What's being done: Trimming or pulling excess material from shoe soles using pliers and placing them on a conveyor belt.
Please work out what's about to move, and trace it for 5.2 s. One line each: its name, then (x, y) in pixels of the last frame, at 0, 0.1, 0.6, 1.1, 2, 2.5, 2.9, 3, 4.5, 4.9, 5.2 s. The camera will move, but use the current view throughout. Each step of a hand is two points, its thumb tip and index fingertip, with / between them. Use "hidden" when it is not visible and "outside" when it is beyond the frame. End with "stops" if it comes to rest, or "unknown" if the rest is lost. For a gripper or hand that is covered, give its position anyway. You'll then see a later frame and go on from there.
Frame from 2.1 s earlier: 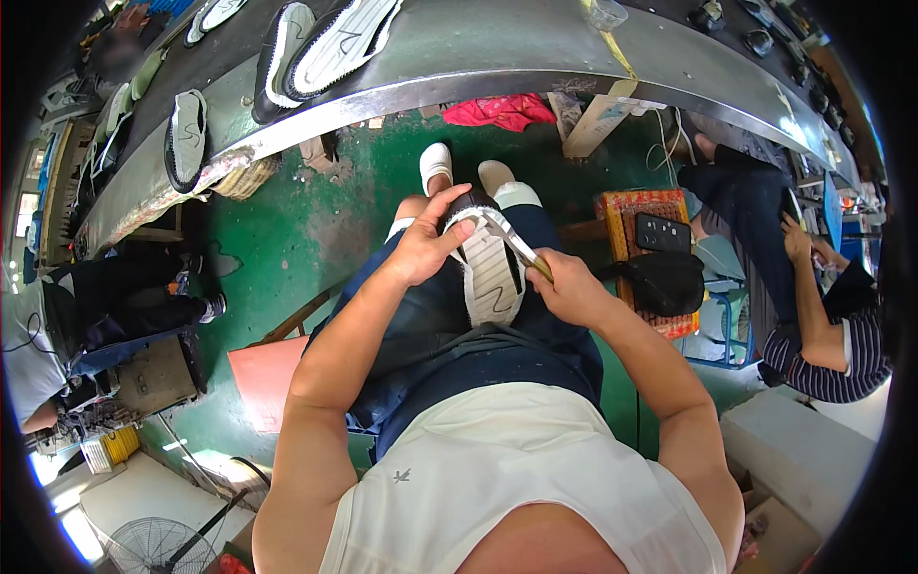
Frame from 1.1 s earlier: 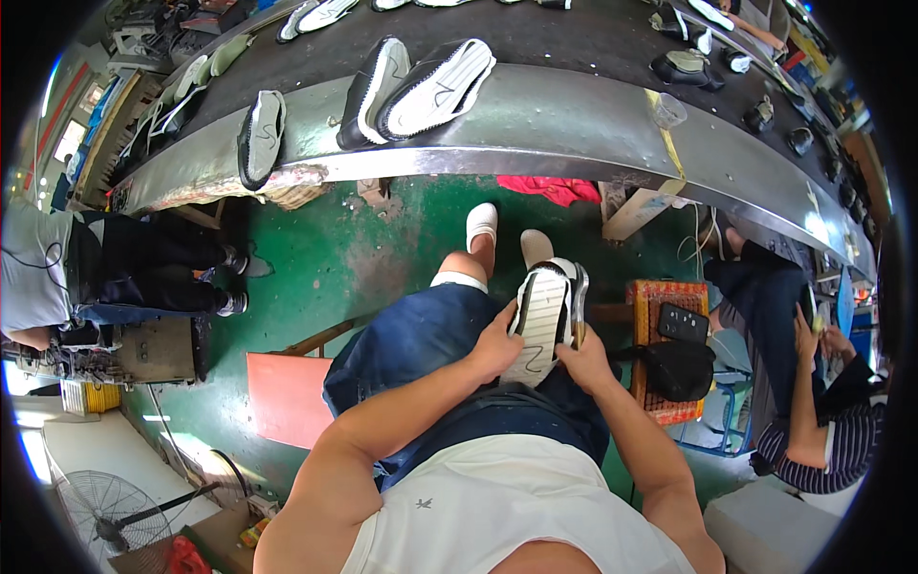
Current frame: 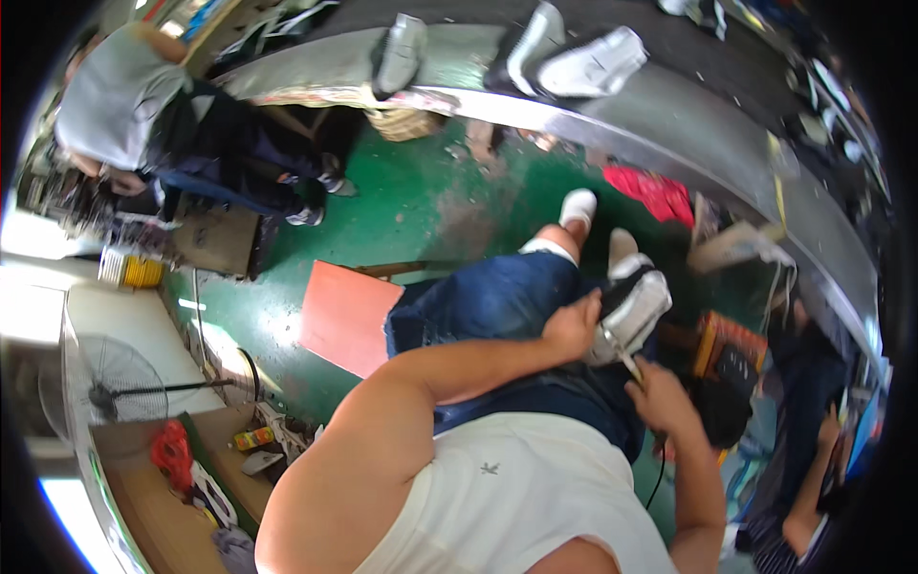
metal lasting pliers: (624, 356) (628, 347) (638, 333) (644, 318) (677, 350) (630, 338) (653, 343) (651, 324) (649, 298) (656, 333) (615, 351)
black shoe with white sole: (628, 314) (619, 310) (608, 319) (604, 317) (600, 315) (593, 318) (605, 329) (602, 324) (592, 331) stops
left hand: (594, 301)/(594, 294) (588, 300)/(590, 285) (600, 323)/(614, 294) (596, 340)/(619, 313) (665, 270)/(651, 251) (600, 302)/(594, 302) (616, 314)/(608, 312) (609, 276)/(606, 277) (626, 300)/(620, 298) (623, 307)/(623, 305) (626, 307)/(622, 309)
right hand: (630, 389)/(638, 362) (638, 370)/(643, 336) (652, 365)/(660, 341) (642, 339)/(650, 337) (661, 370)/(659, 367) (638, 371)/(645, 343) (653, 362)/(653, 372) (656, 352)/(669, 354) (651, 314)/(649, 333) (654, 359)/(655, 368) (630, 378)/(635, 345)

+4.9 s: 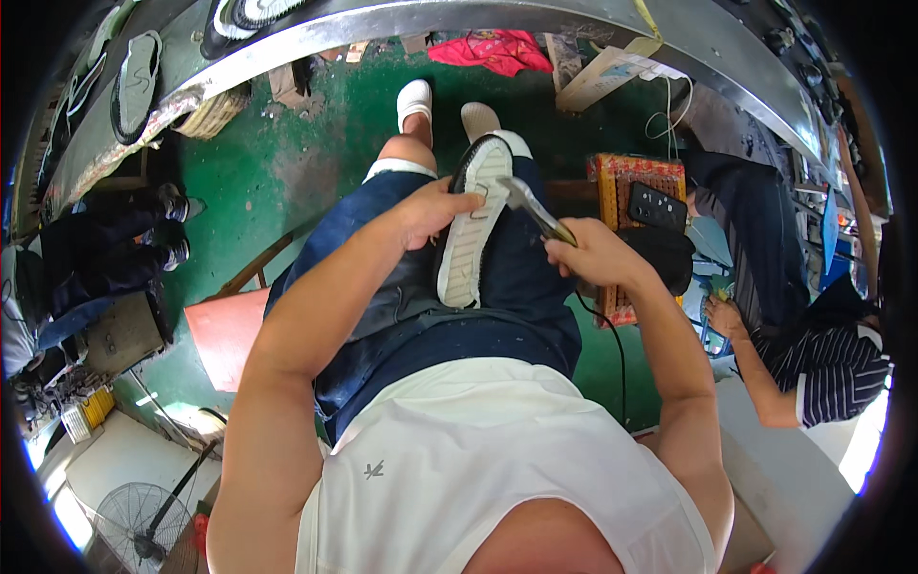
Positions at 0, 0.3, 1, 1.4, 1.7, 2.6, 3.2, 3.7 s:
metal lasting pliers: (539, 215) (495, 257) (496, 271) (514, 285) (511, 243) (533, 245) (551, 184) (581, 163)
black shoe with white sole: (472, 222) (477, 222) (469, 214) (477, 216) (471, 217) outside outside outside
left hand: (485, 202)/(489, 195) (490, 200)/(490, 199) (474, 225)/(470, 188) (469, 265)/(444, 214) (468, 276)/(434, 218) outside outside outside
right hand: (547, 248)/(555, 254) (526, 280)/(517, 240) (519, 292)/(526, 285) (533, 311)/(543, 313) (514, 284)/(527, 290) (542, 254)/(530, 274) (561, 187)/(544, 214) (535, 140)/(527, 161)

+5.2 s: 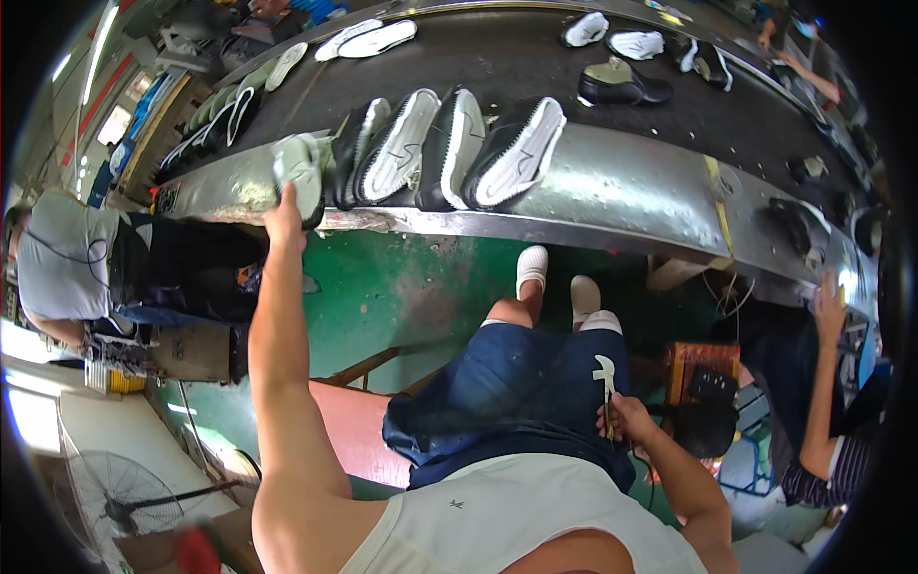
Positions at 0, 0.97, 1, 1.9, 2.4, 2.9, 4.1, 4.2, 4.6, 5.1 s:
metal lasting pliers: (608, 390) (637, 398) (636, 396) (568, 407) (550, 385) (595, 430) (612, 384) (613, 388) (620, 409) (574, 422)
black shoe with white sole: (298, 179) (563, 392) (561, 389) (531, 408) (525, 403) (545, 407) (571, 391) stops
left hand: (290, 182)/(297, 198) (591, 359)/(574, 341) (597, 345)/(586, 330) (528, 365)/(533, 332) (518, 359)/(519, 332) (550, 380)/(550, 344) (559, 361)/(557, 367) (555, 364)/(553, 377) (557, 421)/(568, 373) (559, 427)/(559, 372)
right hand: (618, 391)/(602, 414) (626, 420)/(623, 411) (624, 419)/(621, 411) (565, 431)/(552, 426) (556, 404)/(562, 396) (604, 462)/(592, 445) (582, 399)/(585, 389) (588, 408)/(586, 398) (620, 432)/(625, 421) (590, 443)/(591, 432)

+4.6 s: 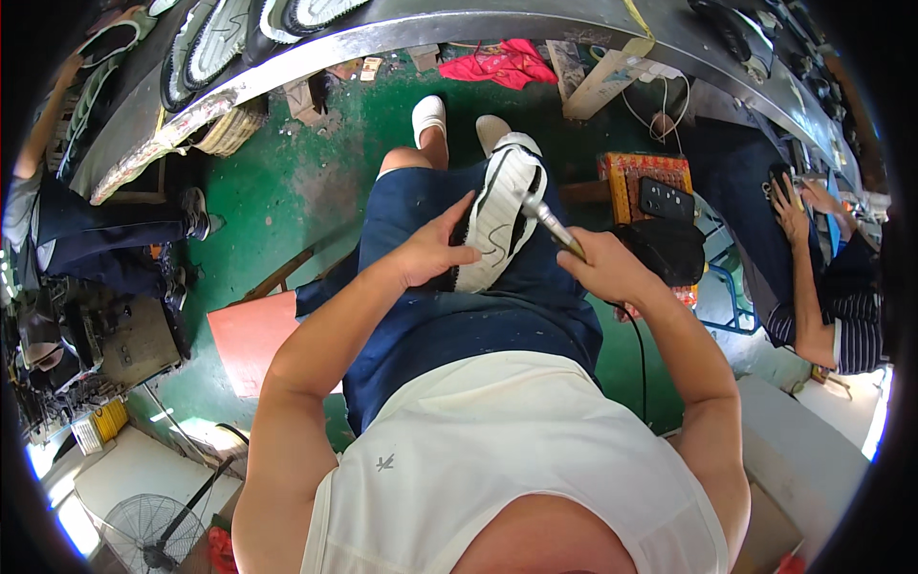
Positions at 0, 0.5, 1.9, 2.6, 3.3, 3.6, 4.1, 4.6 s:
metal lasting pliers: (555, 228) (501, 253) (523, 184) (556, 207) (569, 223) (535, 237) (543, 230) (533, 230)
left hand: (479, 255)/(480, 198) (485, 264)/(471, 202) (487, 219)/(500, 183) (464, 262)/(462, 192) (498, 216)/(484, 172) (469, 207)/(465, 213) (493, 222)/(482, 225) (481, 220)/(484, 204)
right hand: (564, 256)/(566, 243) (529, 276)/(527, 263) (528, 199)/(543, 200) (557, 223)/(554, 233) (570, 254)/(574, 253) (550, 270)/(556, 268) (568, 265)/(579, 261) (565, 248)/(572, 238)

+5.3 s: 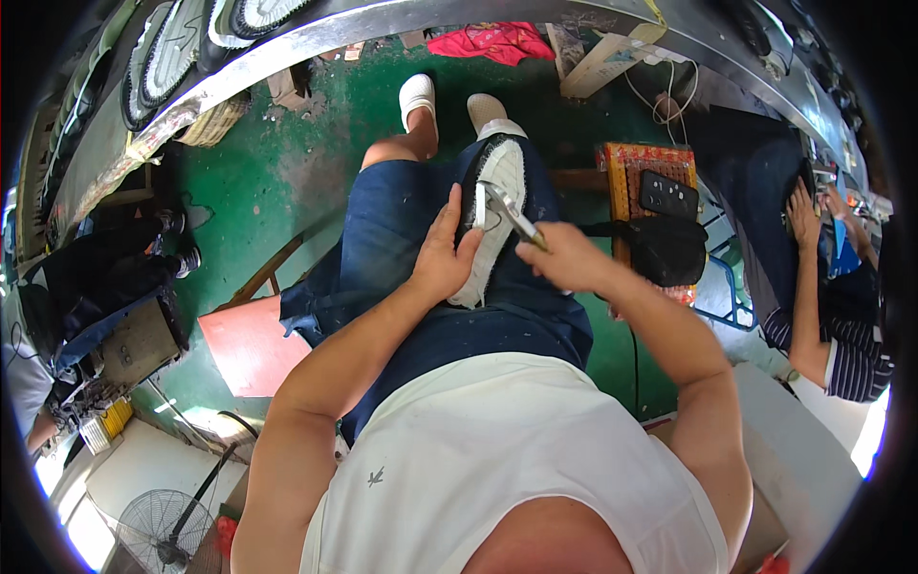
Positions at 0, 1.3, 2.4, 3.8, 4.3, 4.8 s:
metal lasting pliers: (518, 222) (507, 260) (554, 201) (498, 224) (506, 222) (507, 207)
black shoe with white sole: (486, 221) (489, 224) outside outside stops
black shoe with white sole: (270, 13) (270, 13) (270, 13) (453, 228) stops
left hand: (478, 235)/(456, 187) (472, 279)/(448, 207) outside (433, 186)/(429, 140) (449, 178)/(455, 137) (445, 176)/(449, 138)
right hand: (520, 250)/(533, 256) (519, 278)/(537, 274) (559, 211)/(549, 227) (497, 263)/(485, 258) (507, 242)/(492, 244) (507, 240)/(510, 238)

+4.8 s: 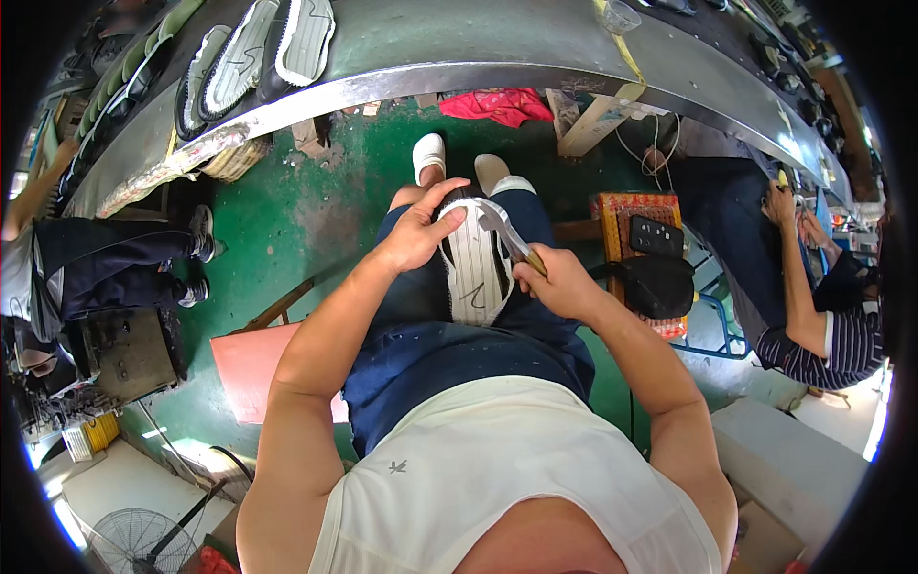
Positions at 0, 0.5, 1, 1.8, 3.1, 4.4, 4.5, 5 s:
metal lasting pliers: (516, 244) (529, 264) (558, 176) (538, 171) (521, 276) (577, 253) (576, 257) (526, 286)
black shoe with white sole: (473, 260) (476, 260) (508, 259) (501, 254) (500, 251) (492, 234) (485, 233) (477, 262)
left hand: (467, 214)/(470, 184) (470, 209)/(469, 185) (496, 242)/(483, 214) (491, 258)/(476, 237) (458, 252)/(459, 241) (472, 260)/(468, 184) (506, 238)/(488, 170) (454, 274)/(454, 269)
right hand: (516, 272)/(519, 272) (540, 293)/(541, 290) (545, 192)/(535, 196) (522, 187)/(525, 193) (542, 302)/(543, 282) (575, 267)/(567, 280) (568, 274)/(567, 283) (546, 316)/(537, 285)

